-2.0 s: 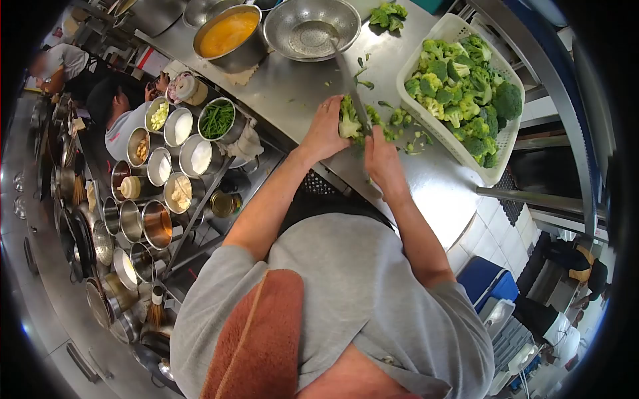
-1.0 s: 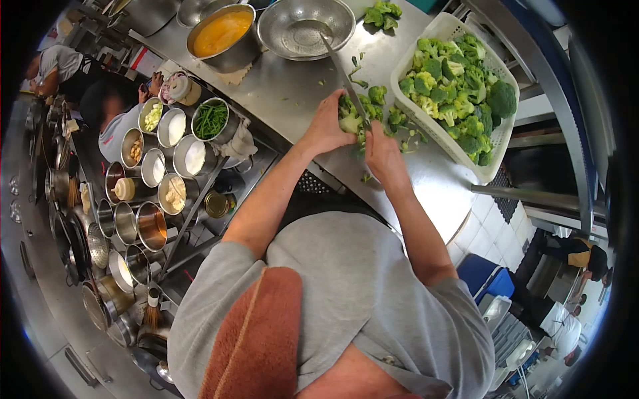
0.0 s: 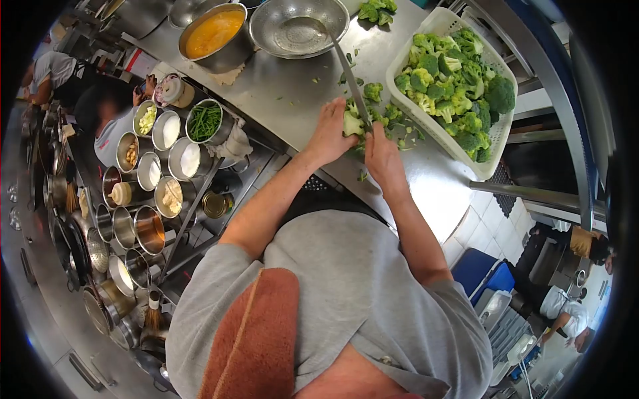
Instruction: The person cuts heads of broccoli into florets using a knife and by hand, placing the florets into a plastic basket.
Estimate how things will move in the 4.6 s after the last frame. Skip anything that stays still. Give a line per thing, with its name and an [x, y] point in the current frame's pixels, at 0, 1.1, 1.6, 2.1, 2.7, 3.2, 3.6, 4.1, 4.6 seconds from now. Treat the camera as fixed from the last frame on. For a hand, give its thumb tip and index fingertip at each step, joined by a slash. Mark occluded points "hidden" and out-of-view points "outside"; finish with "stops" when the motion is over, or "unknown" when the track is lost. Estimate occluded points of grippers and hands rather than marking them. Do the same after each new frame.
long knife with orange handle: [358, 103] [359, 104] [371, 102] [354, 104] [396, 96] [390, 114] [391, 119] [372, 119] [387, 120]
broccoli head: [352, 120] [347, 116] [353, 117] [348, 122] [338, 103] [360, 95] [335, 100] [336, 120] [333, 115]
left hand: [353, 137]/[342, 100] [355, 136]/[340, 116] [334, 130]/[343, 108] [334, 134]/[347, 110] [336, 141]/[329, 103] [366, 113]/[350, 76] [313, 94]/[332, 84] [330, 131]/[333, 97] [333, 133]/[315, 114]
right hand: [370, 134]/[374, 131] [367, 131]/[370, 117] [375, 130]/[379, 115] [363, 131]/[362, 114] [396, 123]/[403, 106] [390, 140]/[394, 123] [390, 148]/[395, 130] [370, 146]/[373, 135] [386, 149]/[387, 139]

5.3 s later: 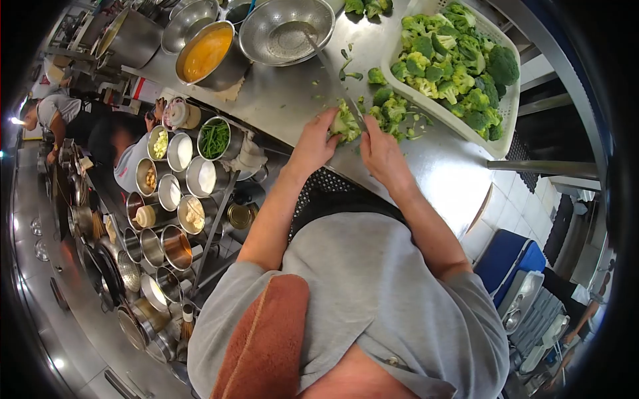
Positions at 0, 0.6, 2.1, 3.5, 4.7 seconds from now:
long knife with orange handle: [349, 105] [360, 116] [380, 113] [354, 128] [349, 134]
broccoli head: [345, 123] [348, 122] [342, 107] [343, 125] [346, 127]
left hand: [337, 135]/[338, 110] [341, 136]/[343, 109] [343, 119]/[339, 91] [340, 131]/[332, 111] [342, 135]/[337, 116]
right hand: [363, 136]/[363, 119] [365, 135]/[366, 124] [386, 138]/[388, 123] [364, 152]/[367, 137] [365, 163]/[365, 152]

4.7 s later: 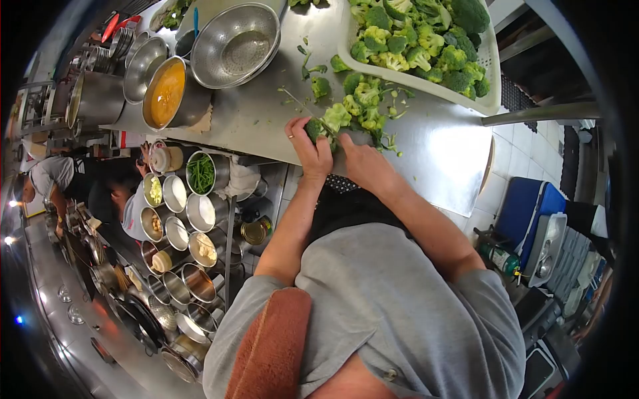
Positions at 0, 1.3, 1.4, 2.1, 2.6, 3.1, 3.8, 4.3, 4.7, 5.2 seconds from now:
long knife with orange handle: [327, 133] [342, 128] [341, 131] [358, 123] [354, 133] [356, 141] [363, 130] [336, 140] [340, 141] [332, 130]
broccoli head: [321, 128] [298, 112] [297, 112] [291, 106] [269, 104] [375, 12] hidden hidden hidden hidden
pale broccoli chunk with stem: hidden hidden hidden hidden [306, 104] [306, 108] [305, 115] [304, 127] [304, 127] [299, 124]
left hand: [320, 136]/[309, 119] [310, 124]/[287, 96] [310, 122]/[289, 95] [290, 113]/[285, 90] [271, 104]/[260, 95] [388, 17]/outside [304, 131]/[294, 114] stops
right hand: [352, 158]/[350, 147] [367, 154]/[364, 138] [363, 156]/[361, 141] [378, 151]/[377, 136] [374, 157]/[375, 147] [370, 158]/[371, 149] [380, 153]/[379, 141] [361, 162]/[357, 150] [373, 167]/[364, 152] [354, 154]/[350, 140]

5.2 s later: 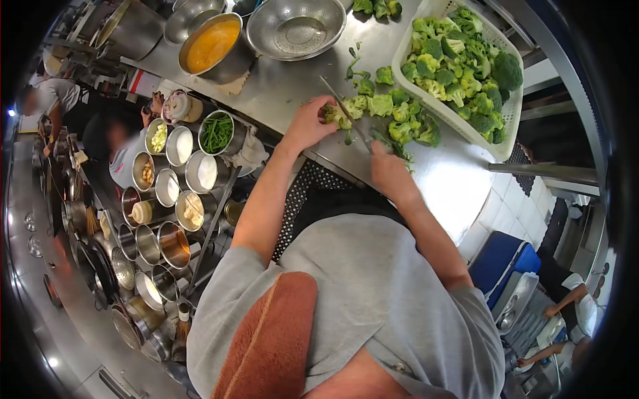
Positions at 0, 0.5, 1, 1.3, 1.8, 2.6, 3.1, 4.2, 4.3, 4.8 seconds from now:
long knife with orange handle: [359, 132] [361, 135] [369, 134] [367, 127] [356, 134] [368, 121] [396, 138] [415, 166] [422, 163] [439, 167]
pale broccoli chunk with stem: [333, 115] [334, 112] [325, 108] [329, 110] [325, 116] [307, 115] [355, 113] [478, 54] hidden hidden
small broccoli stem piece: hidden hidden hidden hidden hidden hidden hidden hidden [418, 112] [379, 103]
left hand: [336, 126]/[335, 106] [339, 123]/[333, 105] [336, 120]/[327, 104] [338, 121]/[327, 102] [331, 121]/[324, 110] [313, 119]/[304, 104] [354, 122]/[355, 105] [494, 68]/[489, 43] [467, 57]/[467, 39] [377, 111]/[382, 89]
right hand: [373, 159]/[373, 146] [369, 153]/[370, 141] [376, 153]/[376, 145] [379, 155]/[382, 143] [380, 164]/[377, 152] [383, 147]/[384, 135] [394, 167]/[394, 155] [423, 189]/[425, 183] [428, 191]/[431, 186] [440, 195]/[440, 190]

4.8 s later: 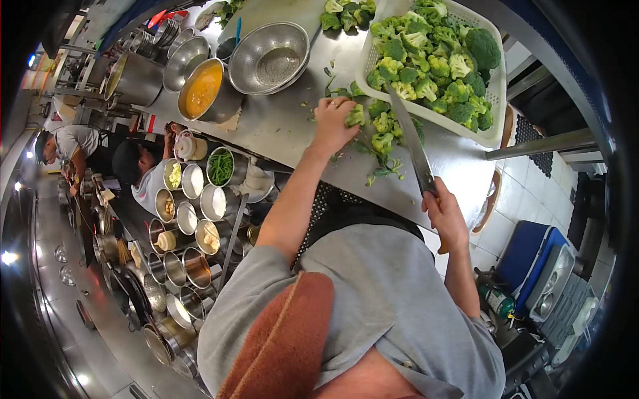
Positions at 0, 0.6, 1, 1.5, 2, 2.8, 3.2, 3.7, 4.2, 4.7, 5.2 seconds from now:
long knife with orange handle: [421, 168] [422, 171] [420, 166] [426, 172] [426, 179] [433, 181] [431, 182] [441, 183] [433, 177] [423, 171] [386, 126]
small broccoli stem piece: [354, 117] [498, 244] hidden hidden hidden hidden hidden hidden hidden hidden hidden
handful of small broccoli florets: hidden [349, 104] [349, 104] [351, 95] [328, 91] [344, 75] [429, 33] hidden hidden hidden hidden
leafy broccoli floret: hidden hidden hidden [382, 143] [382, 143] [382, 143] [382, 143] [382, 143] [383, 138] [356, 128] [365, 143]
left hand: [355, 125]/[354, 103] [491, 248]/[520, 247] [485, 239]/[503, 242] [353, 107]/[352, 91] [318, 85]/[328, 82] [343, 84]/[345, 67] [441, 45]/[431, 11] [373, 131]/[381, 120] [389, 145]/[388, 123] [344, 126]/[341, 110] [362, 146]/[369, 138]
right hand: [426, 196]/[426, 190] [423, 212]/[430, 194] [424, 222]/[427, 205] [427, 202]/[426, 197] [422, 207]/[421, 202] [430, 208]/[431, 204] [429, 211]/[430, 209] [434, 206]/[434, 201] [430, 203]/[429, 196] [420, 204]/[423, 194] [383, 164]/[396, 135]

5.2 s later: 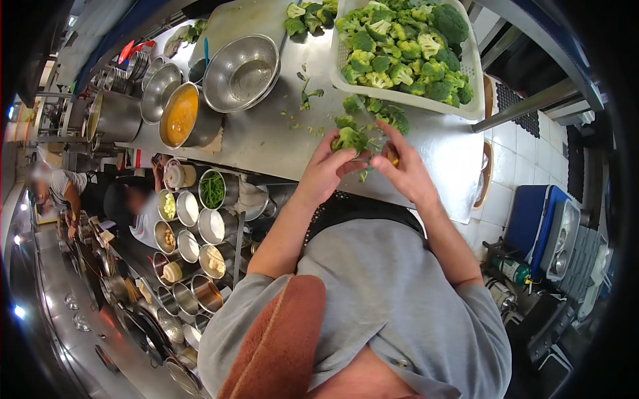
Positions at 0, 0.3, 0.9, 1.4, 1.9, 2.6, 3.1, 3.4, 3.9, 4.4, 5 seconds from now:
long knife with orange handle: [367, 118] [350, 94] [350, 91] [339, 110] [354, 128] [336, 129] [359, 129] [369, 135] [435, 114] [407, 116] [391, 105]
leafy broccoli floret: [349, 139] [344, 152] [341, 163] [353, 159] [342, 148] [345, 148] [358, 156] [409, 63] hidden hidden hidden
broccoli floret: [393, 120] [393, 120] [393, 120] [393, 120] [393, 120] [393, 120] [393, 120] [393, 120] [404, 121] [374, 121] [320, 137]
left hand: [347, 143]/[353, 133] [341, 160]/[343, 144] [341, 173]/[344, 161] [354, 171]/[347, 151] [339, 150]/[339, 146] [345, 153]/[344, 148] [355, 163]/[355, 154] [414, 97]/[399, 67] [406, 135]/[411, 119] [365, 127]/[358, 130] [310, 123]/[326, 122]
right hand: [372, 156]/[379, 125] [365, 151]/[374, 106] [374, 141]/[368, 106] [369, 152]/[362, 116] [373, 156]/[371, 132] [366, 153]/[361, 137] [374, 145]/[367, 137] [380, 146]/[375, 145] [445, 132]/[431, 124] [421, 135]/[410, 127] [403, 132]/[396, 119]

